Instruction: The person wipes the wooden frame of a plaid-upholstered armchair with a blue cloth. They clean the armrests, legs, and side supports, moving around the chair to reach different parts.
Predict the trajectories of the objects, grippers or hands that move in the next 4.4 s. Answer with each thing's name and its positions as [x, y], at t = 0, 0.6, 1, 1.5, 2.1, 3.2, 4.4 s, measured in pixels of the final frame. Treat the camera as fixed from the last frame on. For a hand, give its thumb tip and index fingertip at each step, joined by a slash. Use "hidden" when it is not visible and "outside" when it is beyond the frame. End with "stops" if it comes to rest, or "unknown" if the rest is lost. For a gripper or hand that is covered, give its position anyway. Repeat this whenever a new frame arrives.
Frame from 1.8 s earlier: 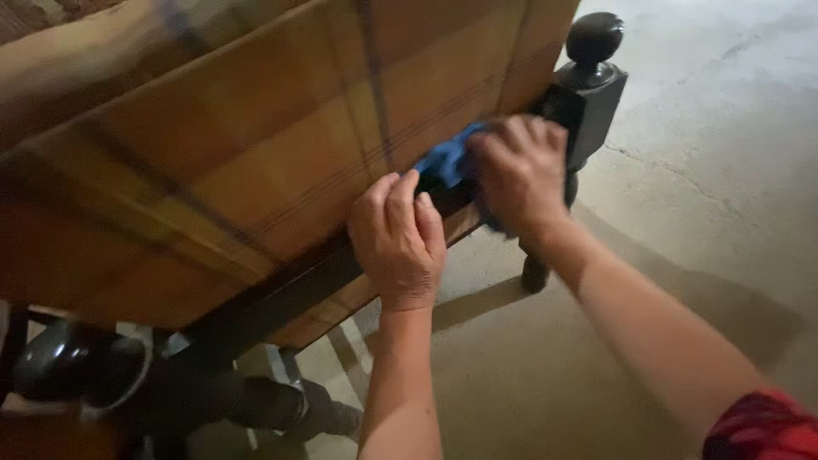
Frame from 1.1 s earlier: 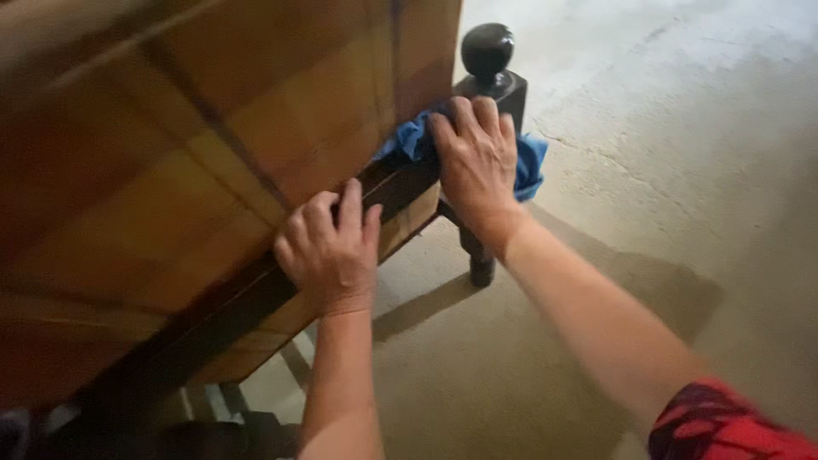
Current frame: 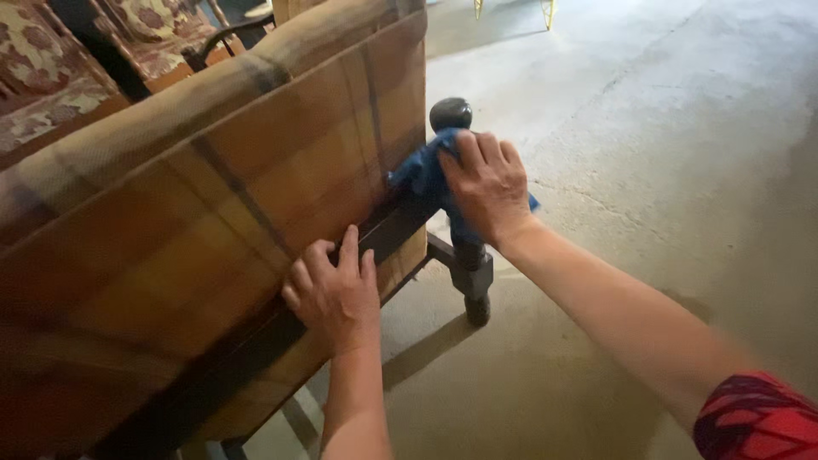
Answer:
blue cleaning cloth: [445, 176] [452, 185] [452, 195] [460, 203] [462, 204] [487, 183] [484, 190]
left hand: [366, 257]/[350, 232] [365, 254]/[348, 231] [364, 255]/[348, 230] [364, 259]/[349, 231] [364, 258]/[349, 230] [410, 206]/[406, 191] [485, 200]/[427, 161]
right hand: [457, 169]/[449, 157] [453, 179]/[459, 157] [460, 173]/[460, 149] [468, 189]/[453, 150] [475, 180]/[454, 143] [482, 135]/[479, 138] [491, 179]/[469, 162]

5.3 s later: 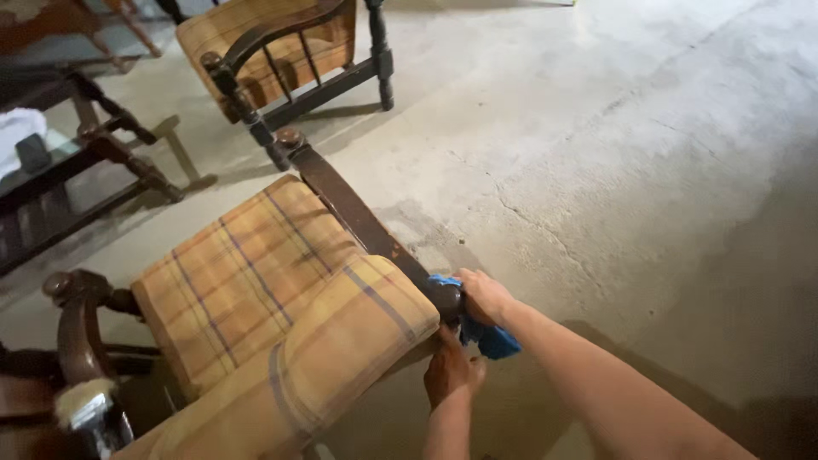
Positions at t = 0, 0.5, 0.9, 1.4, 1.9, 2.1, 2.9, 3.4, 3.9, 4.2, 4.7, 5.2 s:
blue cleaning cloth: [478, 326] [454, 303] [458, 324] [462, 318] [438, 305] [460, 313] [461, 301] [460, 283] [422, 283] [421, 284] [439, 277] [430, 273]
left hand: [476, 357]/[437, 322] [473, 343]/[436, 325] [463, 316]/[441, 322] [444, 328]/[437, 322] [416, 334]/[432, 324] [427, 329]/[439, 327] [437, 328]/[421, 348] [435, 321]/[421, 349] [411, 311]/[415, 330] [411, 330]/[409, 362] [412, 318]/[406, 351] [406, 315]/[409, 352]
right hand: [467, 296]/[454, 283] [463, 295]/[451, 283] [419, 296]/[424, 296] [431, 287]/[432, 284] [442, 318]/[422, 298] [478, 307]/[437, 303] [417, 297]/[416, 298] [417, 293]/[429, 289] [426, 290]/[413, 297] [426, 278]/[416, 285] [427, 270]/[412, 278] [427, 257]/[414, 270]

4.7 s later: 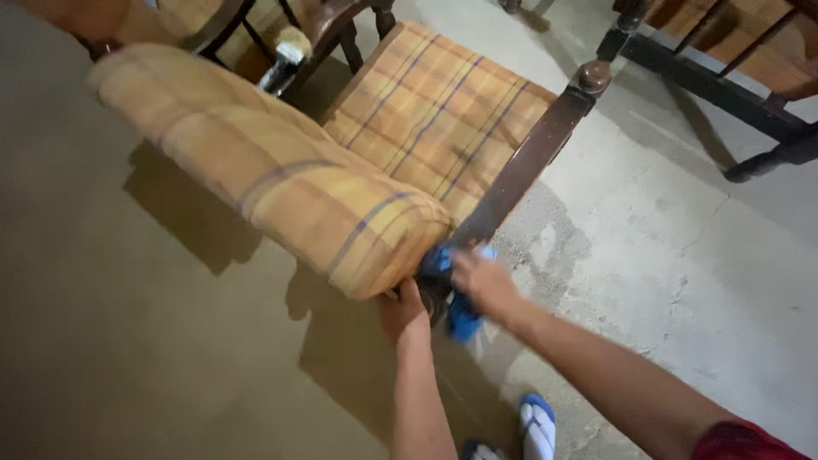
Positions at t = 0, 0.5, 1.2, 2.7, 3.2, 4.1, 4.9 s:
blue cleaning cloth: [461, 289] [463, 279] [467, 229] [578, 108] [590, 117] [590, 104] [591, 119]
left hand: [406, 271]/[380, 272] [403, 265]/[377, 275] [391, 275]/[361, 283] [357, 287]/[345, 298] [352, 287]/[335, 293] [346, 287]/[331, 293] [344, 288]/[330, 293]
right hand: [465, 275]/[454, 261] [479, 271]/[461, 261] [485, 256]/[463, 236] [587, 112]/[574, 96] [596, 103]/[592, 96] [594, 115]/[578, 82] [589, 99]/[589, 91]

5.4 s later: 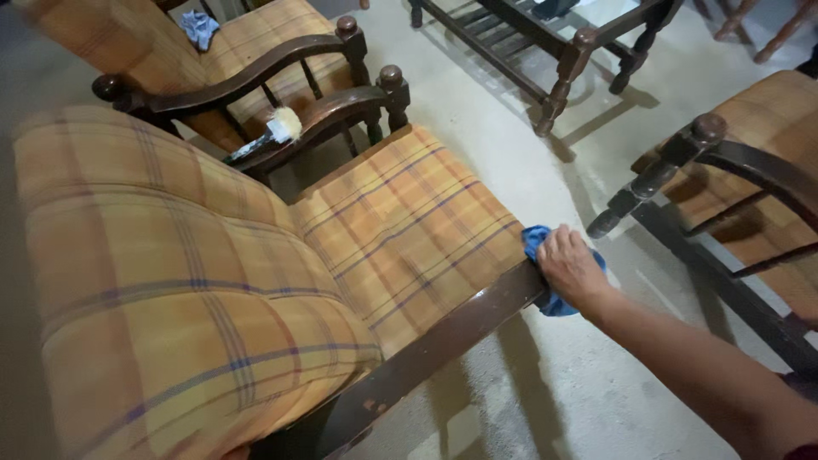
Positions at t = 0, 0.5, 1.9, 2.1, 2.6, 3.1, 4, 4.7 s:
blue cleaning cloth: [550, 268] [541, 258] [555, 294] [555, 298] [552, 257] [541, 273] [545, 278] [549, 264]
left hand: [245, 425]/[234, 419] [396, 412]/[367, 392] [529, 266]/[489, 270] [526, 265]/[488, 269] [517, 262]/[488, 268] [515, 258]/[482, 262] [502, 261]/[471, 263] [495, 260]/[468, 267]
right hand: [556, 257]/[552, 240] [539, 263]/[532, 250] [580, 259]/[588, 247] [567, 272]/[575, 262] [552, 273]/[538, 247] [558, 275]/[547, 258] [563, 219]/[552, 214] [554, 209]/[542, 210]

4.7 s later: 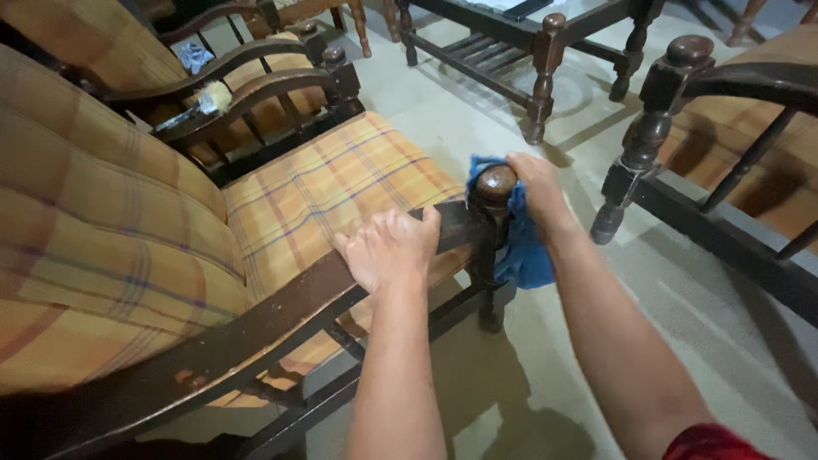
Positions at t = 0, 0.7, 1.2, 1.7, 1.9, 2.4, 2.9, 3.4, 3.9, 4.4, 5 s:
blue cleaning cloth: [520, 233] [489, 299] [468, 295] [450, 316] [453, 334] [463, 358] [452, 316] [435, 315] [389, 275] [411, 310] [404, 283]
left hand: [425, 208]/[398, 227] [426, 201]/[400, 220] [405, 218]/[377, 212] [291, 300]/[253, 291] [287, 300]/[249, 291] [288, 299]/[249, 292] [449, 377]/[419, 347] [359, 370]/[353, 367] [402, 263]/[395, 250] [418, 312]/[407, 292] [410, 299]/[400, 282]
right hand: [512, 156]/[502, 165] [524, 254]/[513, 257] [496, 278]/[500, 266] [462, 319]/[462, 304] [472, 324]/[468, 310] [456, 340]/[449, 318] [466, 274]/[457, 267] [491, 276]/[490, 261] [420, 255]/[415, 236] [427, 304]/[426, 287] [419, 298]/[417, 288]

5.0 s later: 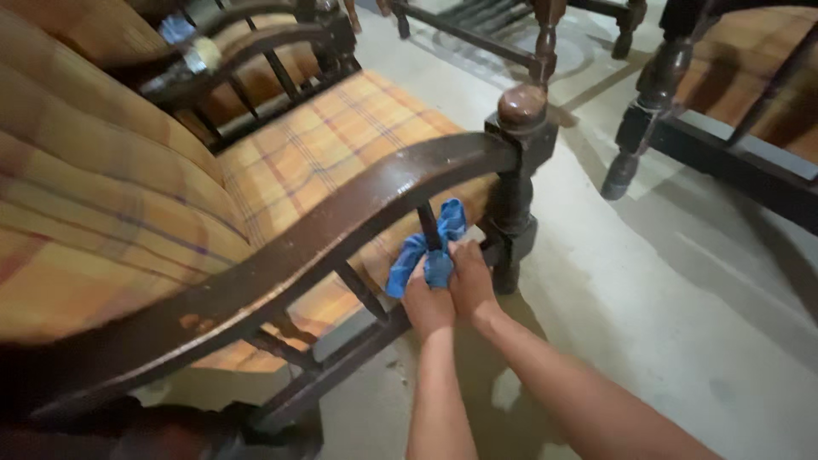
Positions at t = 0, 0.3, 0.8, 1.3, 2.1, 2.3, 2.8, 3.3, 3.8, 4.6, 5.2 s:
blue cleaning cloth: [432, 256] [435, 253] [433, 244] [438, 286] [424, 281] [439, 285] [422, 293] [411, 315] [356, 308] [403, 317] [310, 337]
left hand: [439, 271]/[429, 255] [433, 263]/[416, 240] [429, 246]/[418, 223] [446, 302]/[436, 274] [419, 331]/[406, 322] [349, 387]/[326, 377] [327, 392]/[299, 375] [335, 379]/[309, 371] [330, 390]/[320, 370] [329, 397]/[315, 369] [340, 399]/[300, 392]
right hand: [449, 271]/[445, 261] [452, 269]/[445, 249] [452, 256]/[448, 235] [461, 296]/[458, 265] [438, 301]/[434, 287] [434, 300]/[429, 286] [432, 315]/[418, 298] [427, 326]/[407, 311] [373, 296]/[382, 272] [397, 332]/[403, 322] [267, 362]/[281, 338]

